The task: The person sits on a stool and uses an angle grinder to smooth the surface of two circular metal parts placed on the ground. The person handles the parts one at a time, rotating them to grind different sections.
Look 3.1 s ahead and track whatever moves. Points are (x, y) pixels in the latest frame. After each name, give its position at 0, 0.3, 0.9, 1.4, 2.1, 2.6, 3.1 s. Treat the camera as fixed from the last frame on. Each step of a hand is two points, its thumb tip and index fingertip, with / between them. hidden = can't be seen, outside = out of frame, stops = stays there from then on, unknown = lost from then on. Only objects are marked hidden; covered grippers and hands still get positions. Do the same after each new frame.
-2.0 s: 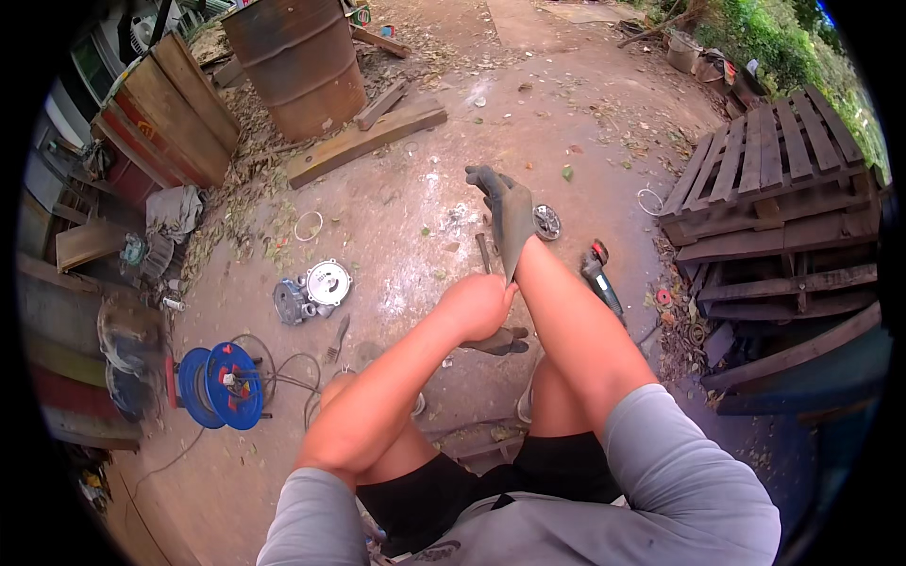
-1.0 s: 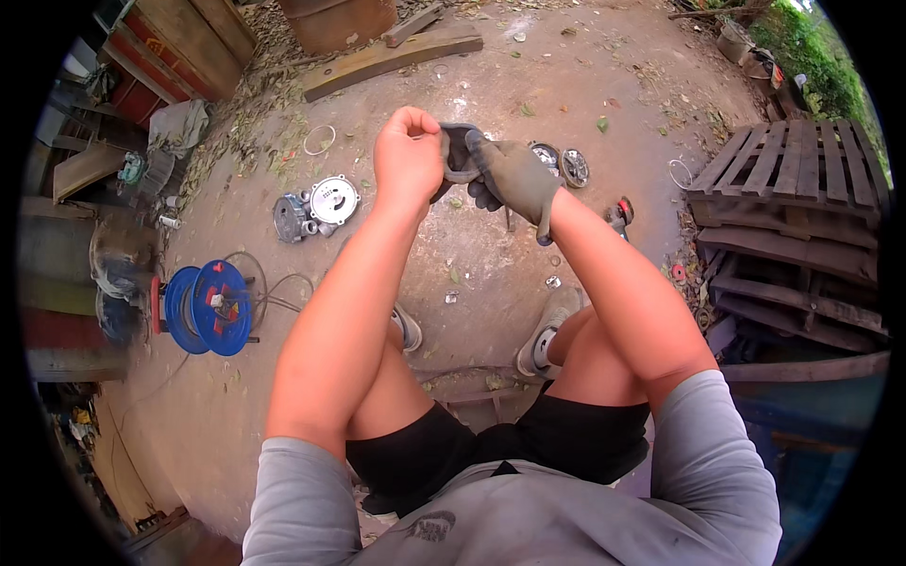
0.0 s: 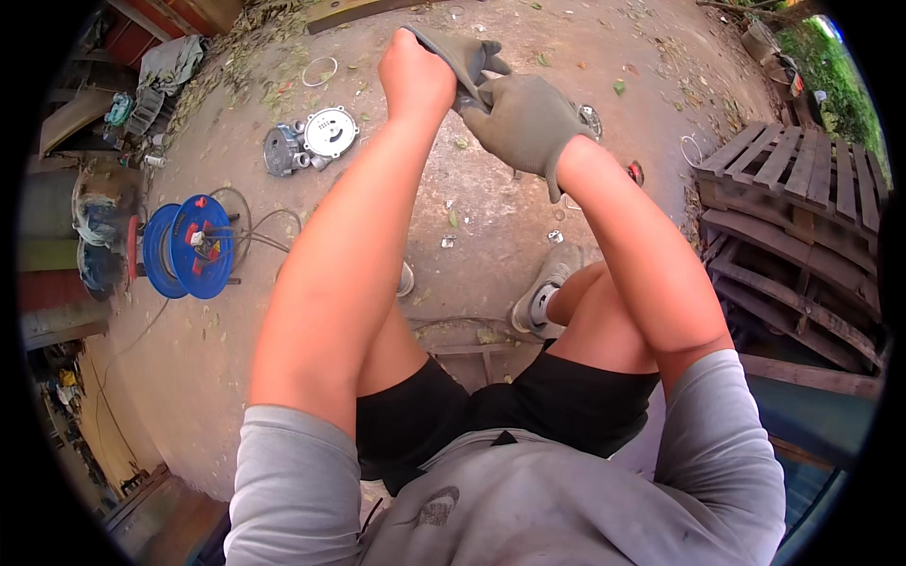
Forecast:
round metal valve plate: (590, 122) (590, 122) (590, 122) (590, 122) (590, 122) (588, 120) (563, 133)
left hand: (432, 52)/(419, 40) (499, 38)/(516, 54) (462, 22)/(496, 20) (441, 65)/(475, 63) outside outside outside/(385, 4)
right hand: (465, 110)/(486, 120) (473, 116)/(486, 126) (437, 208)/(461, 208) (447, 289)/(456, 297) (561, 162)/(573, 153) (584, 141)/(586, 137) (559, 153)/(563, 155)

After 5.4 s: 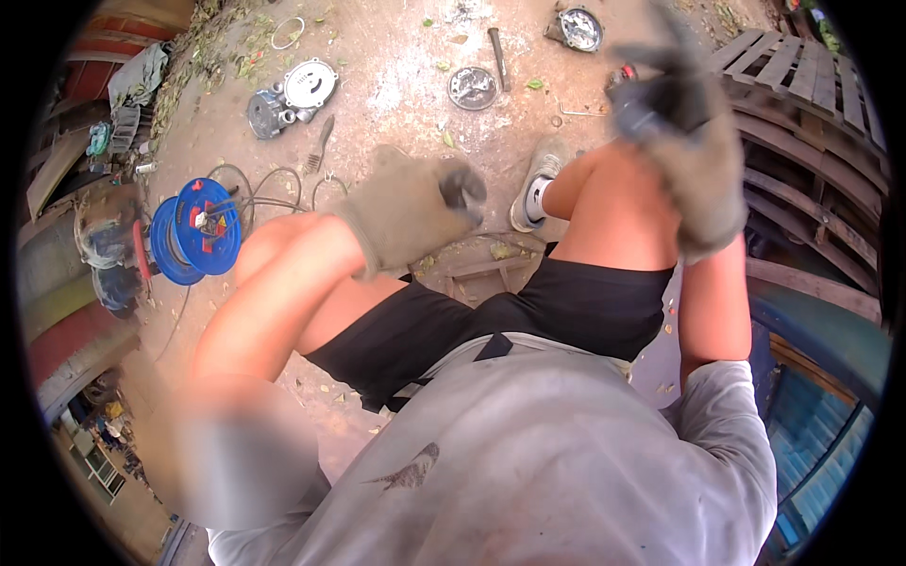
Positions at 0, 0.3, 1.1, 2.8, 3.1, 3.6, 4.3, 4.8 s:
green and red angle grinder: (620, 85) (620, 85) (620, 85) (620, 85) (630, 112) (592, 92) (444, 100) (449, 91)
long steel chisel: (498, 59) (498, 59) (498, 59) (498, 59) (498, 59) (498, 59) (497, 48) (567, 52)
left hand: (466, 221)/(466, 198) (459, 315)/(453, 289) (481, 416)/(478, 390) (437, 76)/(440, 84) (436, 97)/(441, 105) (481, 103)/(478, 108) (449, 101)/(457, 104) (456, 91)/(463, 95)
right hand: (629, 119)/(628, 57) (512, 383)/(504, 352) (540, 402)/(546, 369) (557, 80)/(575, 69) (624, 126)/(646, 122) (585, 105)/(590, 107) (500, 74)/(499, 71) (538, 106)/(542, 85)

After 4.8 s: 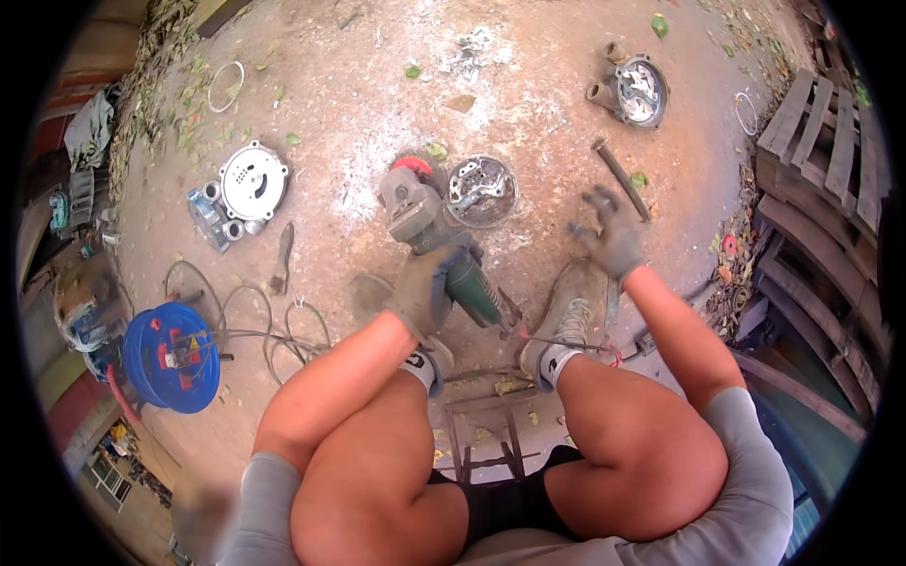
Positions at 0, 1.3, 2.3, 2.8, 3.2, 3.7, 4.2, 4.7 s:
green and red angle grinder: (446, 252) (513, 249) (499, 224) (517, 213) (514, 214) (516, 209) (501, 221) (493, 249)
left hand: (458, 241)/(468, 238) (540, 251)/(535, 260) (526, 230)/(515, 245) (538, 196)/(532, 211) (538, 203)/(530, 213) (539, 197)/(530, 209) (521, 207)/(510, 218) (508, 229)/(495, 237)
right hand: (572, 236)/(580, 198) (519, 296)/(511, 287) (507, 262)/(503, 255) (520, 245)/(515, 245) (518, 247)/(516, 247) (516, 243)/(514, 240) (506, 256)/(507, 250) (498, 279)/(497, 269)

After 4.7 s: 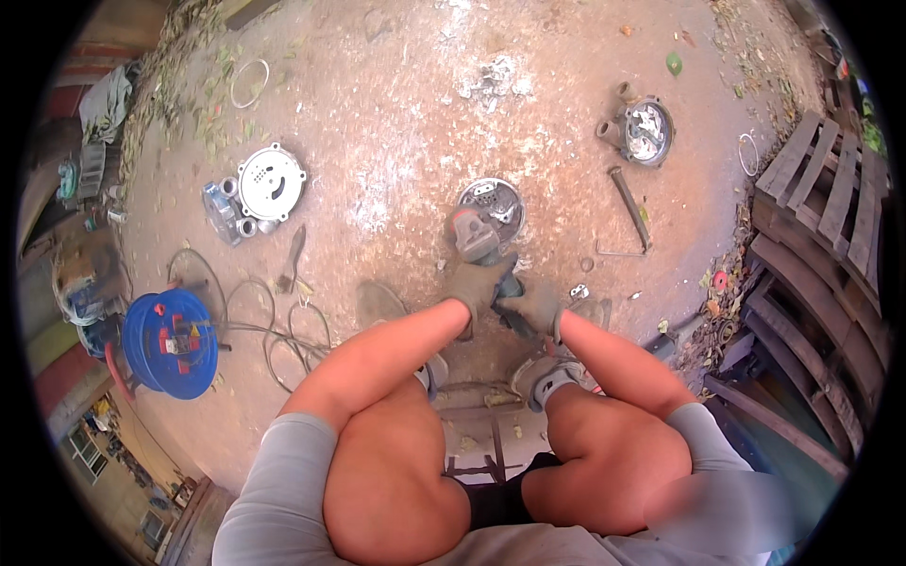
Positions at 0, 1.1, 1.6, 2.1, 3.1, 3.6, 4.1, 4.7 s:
green and red angle grinder: (495, 272) (499, 290) (496, 295) (496, 299) (526, 303) (525, 308) (518, 312) (533, 286)
left hand: (511, 253)/(497, 259) (520, 276)/(504, 289) (519, 285)/(504, 293) (517, 291)/(508, 298) (546, 299)/(530, 306) (546, 304)/(530, 306) (539, 308)/(525, 309) (559, 286)/(536, 293)
right hand: (497, 299)/(496, 289) (499, 320)/(500, 311) (498, 324)/(496, 316) (500, 328)/(499, 323) (523, 331)/(520, 323) (520, 338)/(515, 329) (518, 341)/(512, 334) (527, 317)/(521, 311)

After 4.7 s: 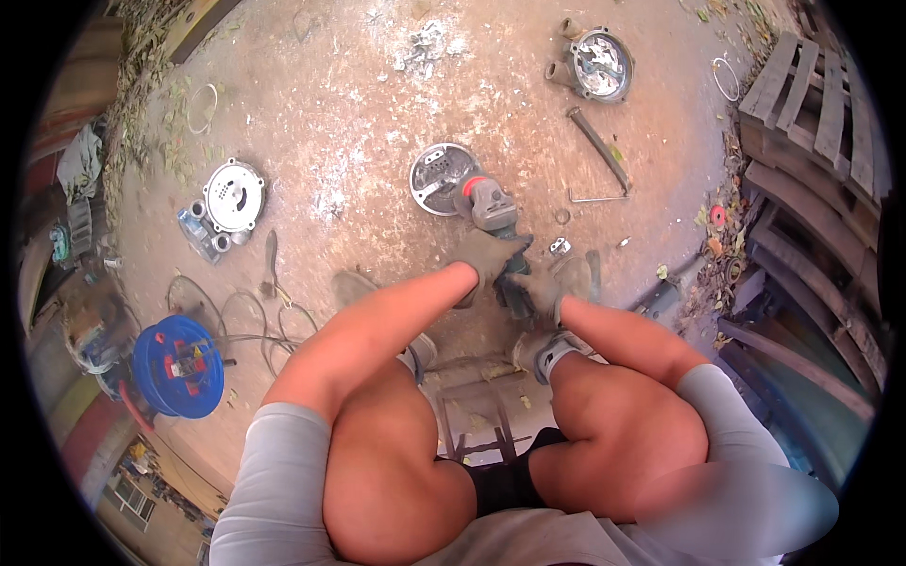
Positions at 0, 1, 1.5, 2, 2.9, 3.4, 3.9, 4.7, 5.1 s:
green and red angle grinder: (505, 248) (508, 239) (497, 216) (494, 215) (454, 217) (467, 253) (480, 240) (486, 235) (486, 235)
left hand: (531, 243)/(510, 255) (532, 231)/(512, 237) (520, 212)/(503, 225) (513, 209)/(498, 219) (476, 204)/(472, 218) (491, 244)/(477, 255) (498, 232)/(483, 241) (505, 225)/(489, 239) (506, 223)/(491, 235)
right hand: (505, 282)/(499, 277) (507, 265)/(500, 262) (496, 249)/(490, 246) (490, 245)/(486, 244) (463, 246)/(463, 243) (477, 289)/(477, 283) (481, 267)/(480, 262) (487, 262)/(483, 262) (489, 258)/(484, 258)

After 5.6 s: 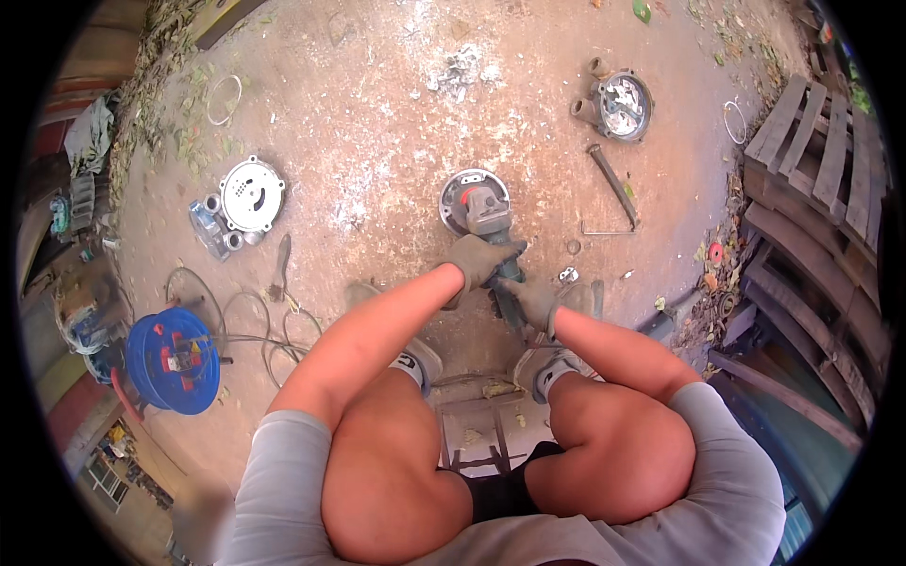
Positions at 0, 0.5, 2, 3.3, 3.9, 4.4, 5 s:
green and red angle grinder: (500, 253) (500, 242) (493, 277) (519, 272) (478, 267) (491, 281) (568, 230)
left hand: (525, 247)/(508, 263) (525, 236)/(508, 249) (524, 273)/(503, 281) (546, 271)/(522, 275) (499, 262)/(483, 271) (515, 284)/(500, 286) (490, 262)/(478, 218)
right hand: (499, 281)/(495, 283) (499, 265)/(494, 267) (493, 306)/(489, 305) (514, 299)/(508, 295) (478, 296)/(476, 298) (492, 310)/(487, 309) (556, 260)/(552, 254)

